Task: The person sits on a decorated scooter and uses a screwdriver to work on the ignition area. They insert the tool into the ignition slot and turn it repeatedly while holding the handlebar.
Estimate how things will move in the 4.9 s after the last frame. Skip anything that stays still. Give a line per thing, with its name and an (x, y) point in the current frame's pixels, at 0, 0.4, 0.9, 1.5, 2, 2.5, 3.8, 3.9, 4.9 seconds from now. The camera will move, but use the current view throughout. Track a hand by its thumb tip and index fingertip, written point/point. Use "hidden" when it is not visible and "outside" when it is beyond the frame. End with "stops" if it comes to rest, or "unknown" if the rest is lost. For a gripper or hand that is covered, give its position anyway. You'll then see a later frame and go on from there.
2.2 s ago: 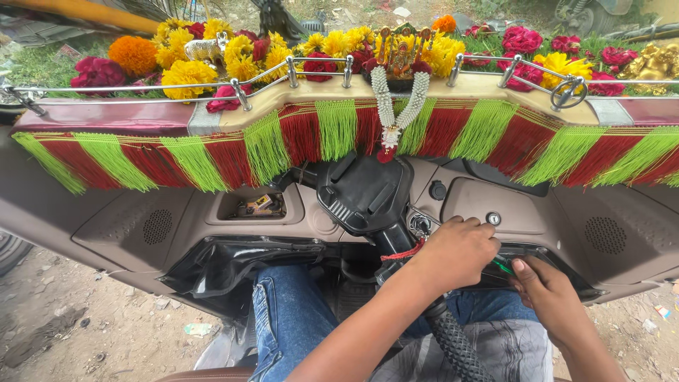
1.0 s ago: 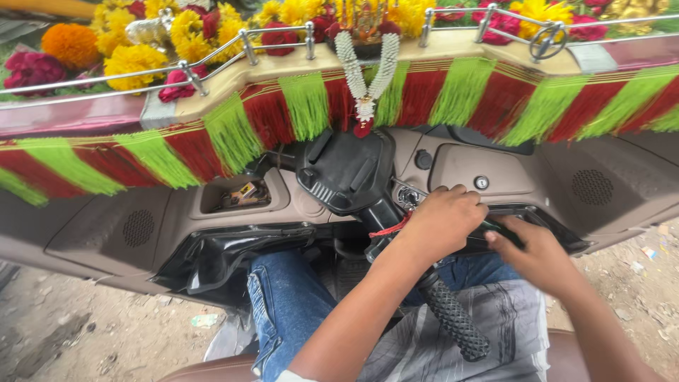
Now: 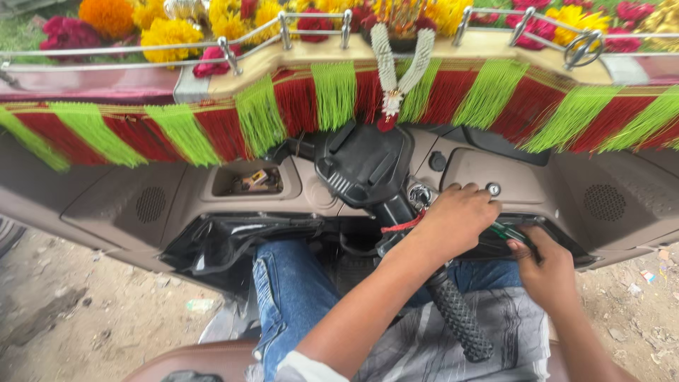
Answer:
green-handled screwdriver: (496, 229) (492, 231) (493, 237) (499, 235) (499, 227) (499, 231) (497, 246) stops
left hand: (475, 222)/(486, 216) (471, 230)/(479, 224) (472, 228)/(480, 223) (487, 237)/(483, 230) (478, 225)/(491, 218) (485, 231)/(493, 216) (487, 248)/(484, 238) (484, 248)/(483, 238) (482, 246)/(479, 239)
right hand: (512, 242)/(519, 231) (519, 241)/(504, 234) (519, 249)/(515, 249) (547, 239)/(511, 239) (529, 242)/(525, 233) (536, 232)/(518, 243) (516, 252)/(503, 260) (514, 253)/(501, 262) (508, 256)/(499, 259)

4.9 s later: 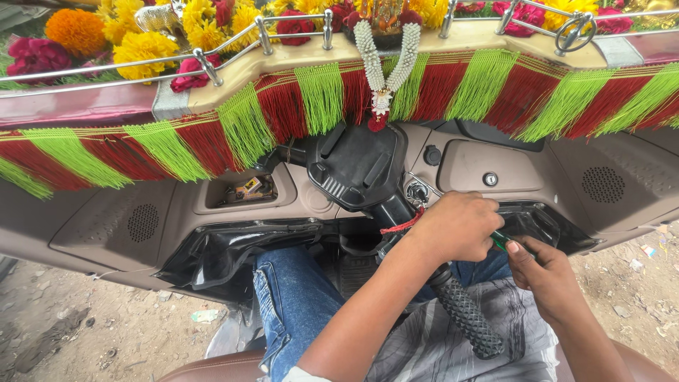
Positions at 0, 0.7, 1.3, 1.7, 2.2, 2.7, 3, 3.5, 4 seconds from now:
green-handled screwdriver: (496, 239) (496, 237) (498, 232) (505, 225) (500, 233) (500, 229) (496, 238) stops
left hand: (484, 238)/(481, 232) (483, 238)/(479, 231) (483, 230)/(485, 224) (489, 230)/(489, 219) (478, 227)/(485, 223) (473, 228)/(485, 219) (473, 236)/(483, 230) stops
right hand: (511, 245)/(502, 249) (511, 242)/(501, 247) (512, 242)/(506, 225) (503, 235)/(514, 217) (524, 227)/(508, 246) (513, 240)/(519, 223) (503, 246)/(511, 235) (505, 250)/(499, 239) (502, 246)/(497, 233)

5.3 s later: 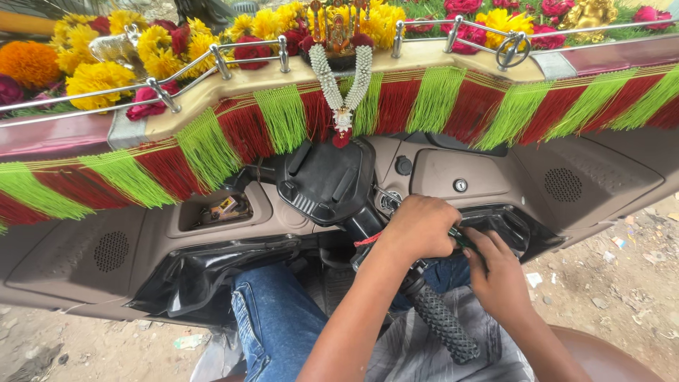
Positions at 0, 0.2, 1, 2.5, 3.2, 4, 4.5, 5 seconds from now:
green-handled screwdriver: (457, 236) (456, 238) (460, 230) (469, 231) (476, 229) (469, 230) (466, 236) (459, 252)
left hand: (451, 244)/(451, 230) (444, 241)/(443, 232) (451, 232)/(454, 224) (453, 238)/(456, 225) (462, 232)/(465, 223) (449, 230)/(452, 224) (450, 238)/(452, 231) (442, 253)/(444, 243)
right hand: (470, 252)/(468, 230) (470, 241)/(459, 239) (480, 237)/(471, 239) (475, 244)/(488, 229) (479, 245)/(501, 238) (476, 243)/(486, 223) (487, 230)/(474, 257) (482, 225)/(486, 220)

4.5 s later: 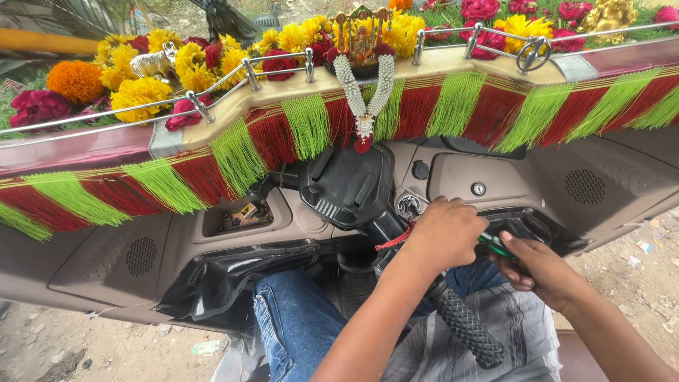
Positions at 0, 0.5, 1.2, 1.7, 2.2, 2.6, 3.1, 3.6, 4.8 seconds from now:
green-handled screwdriver: (485, 240) (479, 256) (472, 263) (472, 266) (482, 249) (479, 247) (483, 243) stops
left hand: (469, 241)/(471, 234) (461, 257)/(463, 247) (453, 257)/(457, 244) (454, 259)/(461, 242) (463, 250)/(464, 244) (465, 255)/(468, 242) (472, 251)/(469, 242) (472, 250)/(470, 241) (469, 244)/(475, 235)
right hand: (507, 233)/(494, 261) (502, 229)/(506, 224) (396, 198)/(397, 197) (396, 196)/(397, 191) (486, 231)/(481, 217) (490, 255)/(485, 231) (488, 252)/(488, 226) (490, 251)/(489, 224) (494, 248)/(498, 206)

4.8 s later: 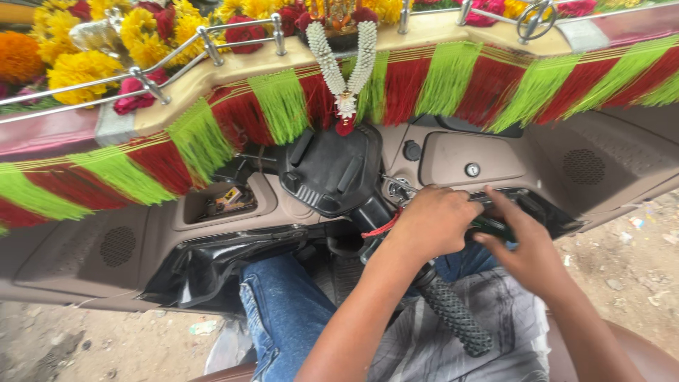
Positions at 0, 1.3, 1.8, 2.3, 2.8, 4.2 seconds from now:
green-handled screwdriver: (477, 223) (475, 223) (475, 228) (475, 231) (460, 258) (465, 255)
left hand: (461, 228)/(468, 219) (459, 223)/(463, 215) (459, 230)/(462, 222) (462, 236)/(465, 227) (444, 248)/(452, 232) (446, 248)/(453, 229)
right hand: (487, 232)/(493, 189) (487, 237)/(488, 225) (492, 227)/(480, 232) (490, 233)/(490, 225) (383, 171)/(386, 170) (385, 179)/(392, 173)

